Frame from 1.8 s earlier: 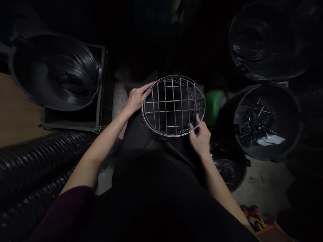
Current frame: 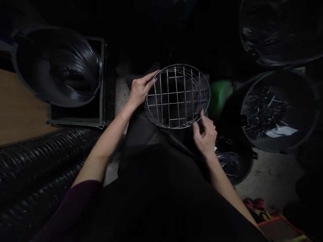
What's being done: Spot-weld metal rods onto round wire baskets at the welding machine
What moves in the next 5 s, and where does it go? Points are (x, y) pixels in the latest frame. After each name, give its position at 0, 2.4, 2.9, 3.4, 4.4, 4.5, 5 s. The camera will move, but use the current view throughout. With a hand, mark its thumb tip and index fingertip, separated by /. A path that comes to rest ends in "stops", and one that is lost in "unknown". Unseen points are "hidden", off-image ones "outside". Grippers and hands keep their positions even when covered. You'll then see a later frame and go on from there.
round wire basket: (177, 97) hidden (164, 86) (177, 90) (177, 60) (177, 53) (182, 27)
short metal rod: hidden (240, 98) (273, 82) (260, 107) hidden hidden hidden
right hand: (193, 122)/(197, 110) (240, 101)/(240, 103) (273, 80)/(270, 80) (253, 98)/(252, 99) (181, 76)/(172, 68) (182, 70)/(172, 62) (190, 45)/(179, 38)

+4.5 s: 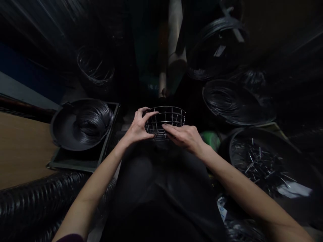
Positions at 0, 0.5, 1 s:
round wire basket: (165, 122) (166, 111) (165, 108)
left hand: (155, 134)/(157, 112) (157, 124)/(158, 101) (157, 118)/(157, 96)
right hand: (169, 132)/(162, 126) (171, 120)/(165, 116) (169, 114)/(163, 110)

